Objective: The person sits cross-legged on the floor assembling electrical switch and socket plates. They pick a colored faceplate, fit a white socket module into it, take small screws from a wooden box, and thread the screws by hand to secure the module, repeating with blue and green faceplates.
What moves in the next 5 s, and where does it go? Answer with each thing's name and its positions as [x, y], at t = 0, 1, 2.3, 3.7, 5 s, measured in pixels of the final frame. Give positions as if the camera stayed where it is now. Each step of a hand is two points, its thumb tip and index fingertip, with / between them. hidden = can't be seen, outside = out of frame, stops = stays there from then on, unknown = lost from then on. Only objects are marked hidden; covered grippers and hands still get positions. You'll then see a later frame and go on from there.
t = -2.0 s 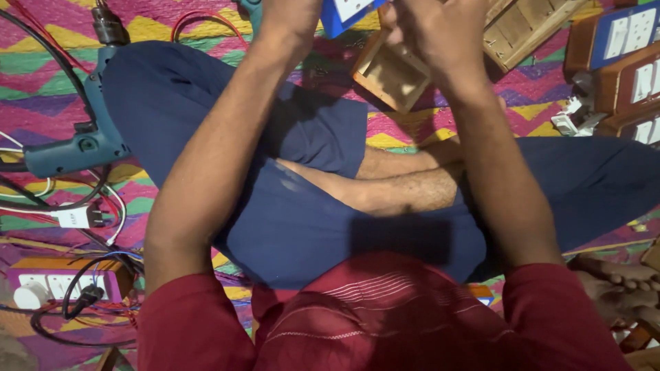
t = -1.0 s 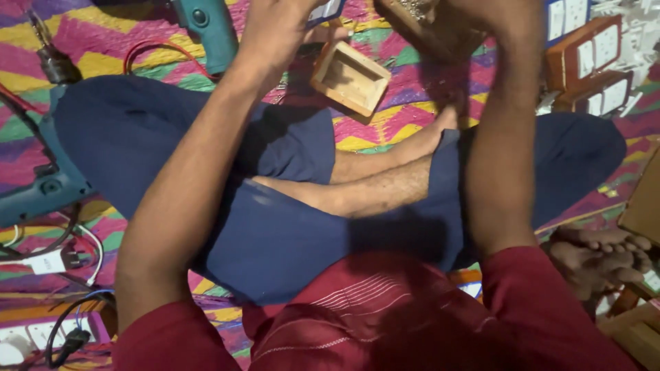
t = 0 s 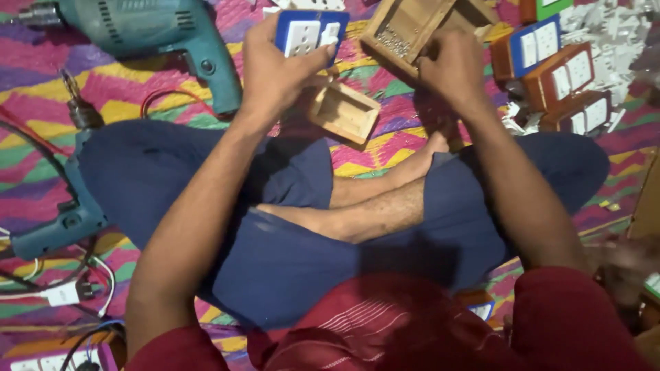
blue faceplate with white socket and switch: [311, 37] [336, 60] [337, 77] [343, 72] [365, 74]
left hand: [330, 48]/[321, 30] [351, 68]/[343, 50] [338, 124]/[352, 57] [363, 74]/[365, 54] [383, 78]/[381, 61]
right hand: [426, 57]/[429, 50] [384, 59]/[378, 52] [367, 66]/[365, 74] unknown

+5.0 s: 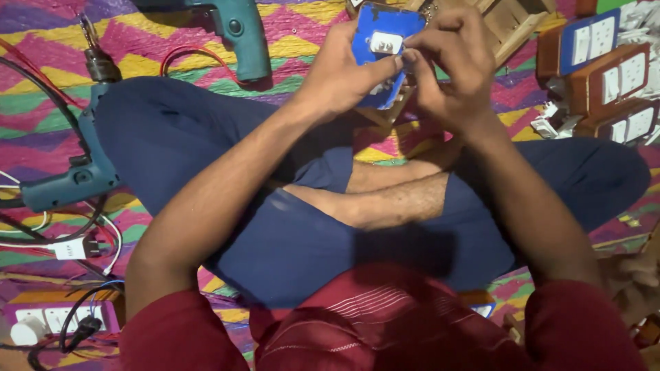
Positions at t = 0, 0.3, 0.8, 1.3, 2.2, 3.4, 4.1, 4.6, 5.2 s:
blue faceplate with white socket and switch: [384, 56] [384, 56] [386, 56] [386, 56] [386, 56] [387, 54] [387, 53] [387, 52] [391, 38]
left hand: [401, 62]/[402, 44] [399, 63]/[404, 45] [406, 62]/[406, 46] [405, 62]/[407, 48] [406, 62]/[406, 47] [403, 63]/[403, 44] [403, 57]/[414, 34] [404, 59]/[415, 32] [407, 60]/[403, 21]
right hand: [410, 50]/[417, 41] [414, 52]/[411, 39] [405, 51]/[417, 40] [406, 51]/[415, 40] [409, 57]/[416, 50] [418, 58]/[420, 40] [457, 52]/[433, 46] [475, 53]/[423, 33] [462, 30]/[444, 25]

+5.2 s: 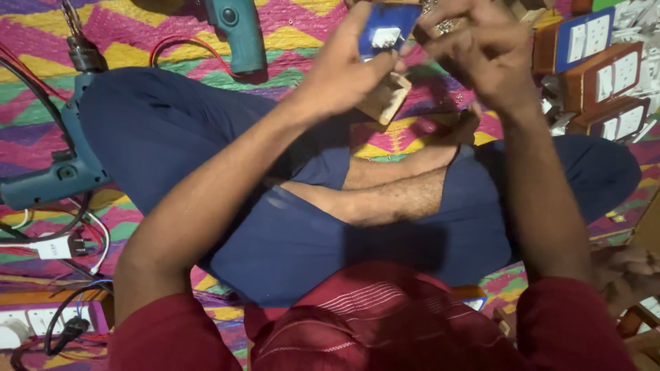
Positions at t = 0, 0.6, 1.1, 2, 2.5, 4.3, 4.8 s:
blue faceplate with white socket and switch: [387, 33] [377, 67] [371, 42] [381, 52] [376, 53] [388, 43] [382, 57]
left hand: [403, 55]/[399, 16] [402, 108]/[358, 11] [399, 42]/[381, 27] [398, 17]/[391, 28] [399, 28]/[386, 26] [398, 78]/[392, 26] [372, 80]/[384, 36]
right hand: [457, 26]/[440, 21] [476, 52]/[481, 37] [449, 53]/[453, 48] [421, 37]/[424, 29] [403, 46]/[407, 29] unknown

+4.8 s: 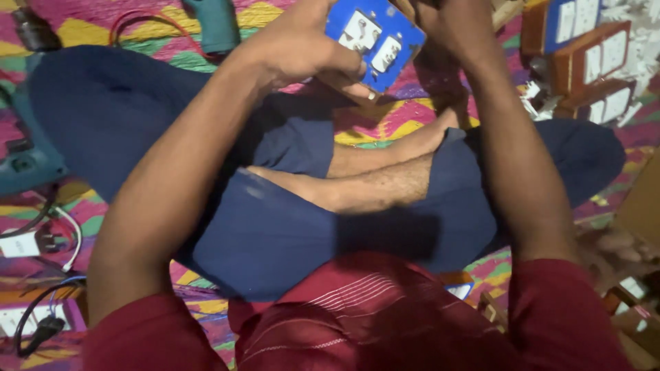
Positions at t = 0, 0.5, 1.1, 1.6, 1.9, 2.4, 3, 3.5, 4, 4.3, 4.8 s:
blue faceplate with white socket and switch: [372, 43] [358, 67] [370, 73] [371, 76] [371, 74] [369, 65] [400, 24] [400, 22] [401, 25] stops
left hand: [361, 67]/[374, 20] [336, 100]/[367, 59] [355, 109]/[383, 87] [352, 102]/[375, 83] [349, 101]/[377, 89] [358, 80]/[371, 82] [409, 59]/[409, 41] [401, 52]/[401, 50] [405, 57]/[406, 49] [408, 56]/[407, 49] [411, 56]/[410, 50]

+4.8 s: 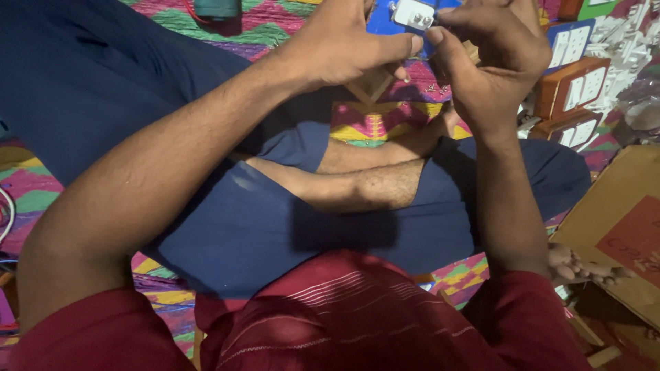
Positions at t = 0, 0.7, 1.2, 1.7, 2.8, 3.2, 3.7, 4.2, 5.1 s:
blue faceplate with white socket and switch: [411, 18] [412, 17] [417, 16] outside outside outside outside outside outside
left hand: [417, 46]/[416, 40] [417, 45]/[420, 35] [422, 40]/[424, 32] [391, 17]/[398, 23] outside/[403, 24] outside/[407, 30] outside/[415, 26] outside outside
right hand: [433, 30]/[448, 20] [429, 32]/[449, 23] [460, 24]/[453, 15] [404, 48]/[413, 33] [400, 35]/[418, 16] [405, 39]/[427, 19] [416, 36]/[432, 18] [423, 41]/[446, 6] [410, 71]/[419, 20]

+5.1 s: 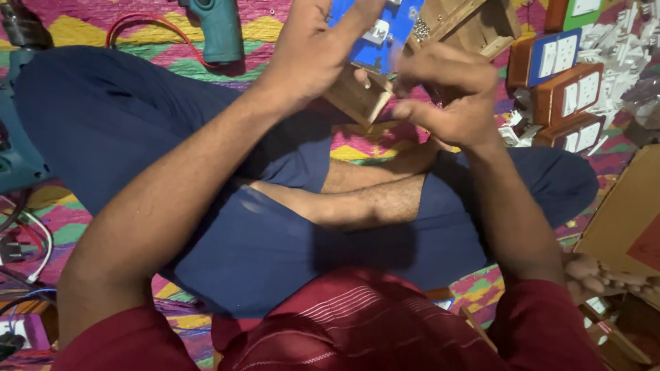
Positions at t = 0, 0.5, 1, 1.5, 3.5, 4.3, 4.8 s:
blue faceplate with white socket and switch: [376, 25] [371, 21] [369, 22] [420, 41] [609, 14] [599, 59] hidden
small wooden switch housing box: [360, 96] [360, 96] [360, 96] [360, 96] [596, 24] [584, 52] hidden
left hand: outside/[381, 25] outside/[376, 23] outside/[378, 20] [383, 57]/[378, 36] [284, 81]/[272, 43] [296, 62]/[275, 41] [295, 28]/outside
right hand: [393, 110]/[395, 67] [385, 107]/[396, 47] [389, 92]/[398, 51] [472, 40]/[446, 3] [581, 24]/outside [558, 27]/[577, 20] unknown

